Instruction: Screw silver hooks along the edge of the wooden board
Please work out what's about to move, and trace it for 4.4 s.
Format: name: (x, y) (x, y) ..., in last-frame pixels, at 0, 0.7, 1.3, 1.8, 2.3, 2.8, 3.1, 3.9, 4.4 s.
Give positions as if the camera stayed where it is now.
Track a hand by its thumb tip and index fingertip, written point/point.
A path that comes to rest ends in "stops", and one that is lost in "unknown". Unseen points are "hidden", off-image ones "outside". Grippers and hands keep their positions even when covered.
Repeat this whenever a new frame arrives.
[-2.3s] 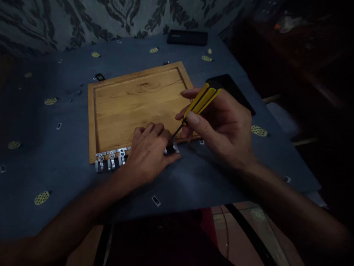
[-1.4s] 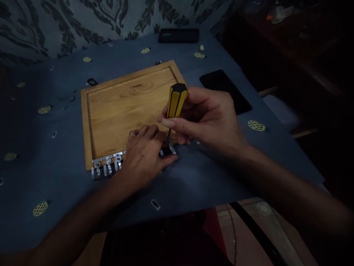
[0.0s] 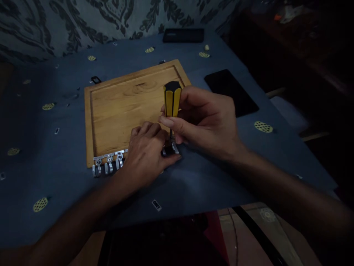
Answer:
yellow and black screwdriver: (172, 109) (172, 105) (173, 115) (176, 117) stops
right hand: (153, 121)/(167, 117) (152, 116)/(171, 113) (165, 119)/(163, 114) (178, 138)/(173, 137) (174, 138)/(167, 139) (173, 140)/(171, 141) (173, 140)/(169, 141) (184, 149)/(173, 144) (184, 148)/(173, 148)

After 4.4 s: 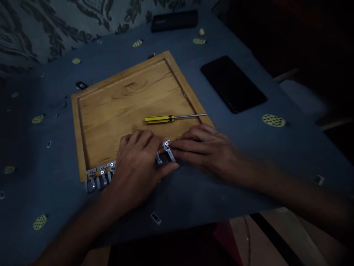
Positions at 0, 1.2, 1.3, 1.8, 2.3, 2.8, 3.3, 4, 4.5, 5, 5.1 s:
yellow and black screwdriver: (169, 118) (169, 118) (169, 118) (169, 118) (169, 118) (169, 118) (167, 119) (222, 109) (224, 126) (212, 127) (200, 124)
left hand: (175, 160)/(164, 147) (164, 141)/(165, 146) (165, 141)/(165, 147) (173, 165)/(160, 146) (177, 162)/(163, 145) (175, 160)/(163, 146) stops
right hand: (179, 155)/(168, 155) (187, 157)/(167, 155) (182, 157)/(166, 155) (182, 156)/(167, 156) (180, 157)/(170, 156) (179, 158)/(167, 156) (176, 127)/(159, 122) (191, 120)/(211, 110) (198, 130)/(216, 128) (186, 135)/(202, 127) (173, 136)/(188, 129)

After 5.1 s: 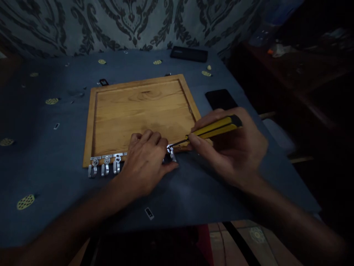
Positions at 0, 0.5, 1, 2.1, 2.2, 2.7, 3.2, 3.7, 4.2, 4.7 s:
yellow and black screwdriver: (207, 132) (171, 120) (182, 114) (197, 116) (198, 116) (199, 113) (181, 118) (180, 131) stops
left hand: (175, 162)/(167, 149) (174, 162)/(166, 145) (175, 162)/(166, 147) (175, 162)/(166, 148) (175, 162)/(166, 148) (175, 161)/(166, 149) (174, 160)/(167, 147) (176, 162)/(167, 151) (176, 163)/(168, 148) (181, 159)/(168, 148)
right hand: (186, 135)/(200, 131) (161, 124)/(173, 124) (169, 118)/(178, 115) (181, 120)/(194, 117) (180, 121)/(198, 117) (190, 110)/(192, 108) (170, 117)/(176, 123) (185, 139)/(177, 138) (186, 154)/(176, 149) (188, 156)/(176, 149)

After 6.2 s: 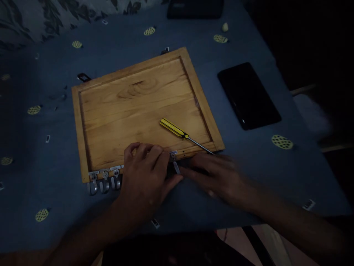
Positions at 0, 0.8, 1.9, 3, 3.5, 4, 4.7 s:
left hand: (177, 169)/(170, 156) (177, 170)/(171, 156) (172, 157)/(176, 158) (160, 157)/(169, 163) (167, 156)/(171, 161) (180, 173)/(171, 154) (180, 172)/(171, 157)
right hand: (192, 171)/(176, 169) (191, 169)/(176, 162) (191, 169)/(174, 162) (189, 168)/(179, 166) (187, 167)/(178, 166) unknown

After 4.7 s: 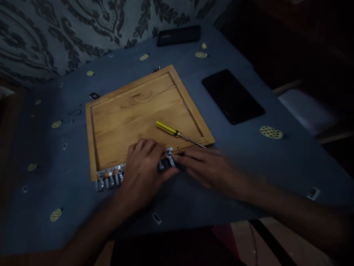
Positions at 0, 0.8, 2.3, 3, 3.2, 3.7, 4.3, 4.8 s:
yellow and black screwdriver: (175, 132) (182, 123) (184, 139) (190, 135) (191, 135) (188, 122) (180, 118) (179, 121)
right hand: (185, 163)/(171, 161) (177, 130)/(180, 127) (160, 150)/(171, 146) (168, 142)/(169, 129) (164, 144)/(172, 140) (172, 135)/(175, 99) (175, 123)/(169, 107) (167, 149)/(171, 150)

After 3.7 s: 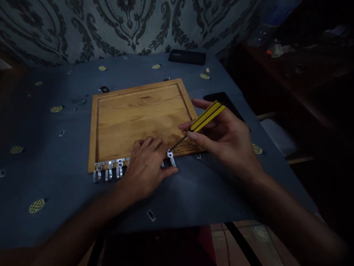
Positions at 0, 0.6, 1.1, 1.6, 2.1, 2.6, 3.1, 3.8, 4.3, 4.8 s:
yellow and black screwdriver: (198, 125) (184, 123) (182, 127) stops
right hand: (185, 133)/(190, 103) (179, 127)/(176, 112) (171, 148)/(174, 150) (170, 151)/(168, 152) (176, 145)/(173, 147) (182, 146)/(176, 150) (179, 147)/(173, 150) (178, 148)/(173, 151) (177, 151)/(171, 153) (177, 153)/(172, 155)

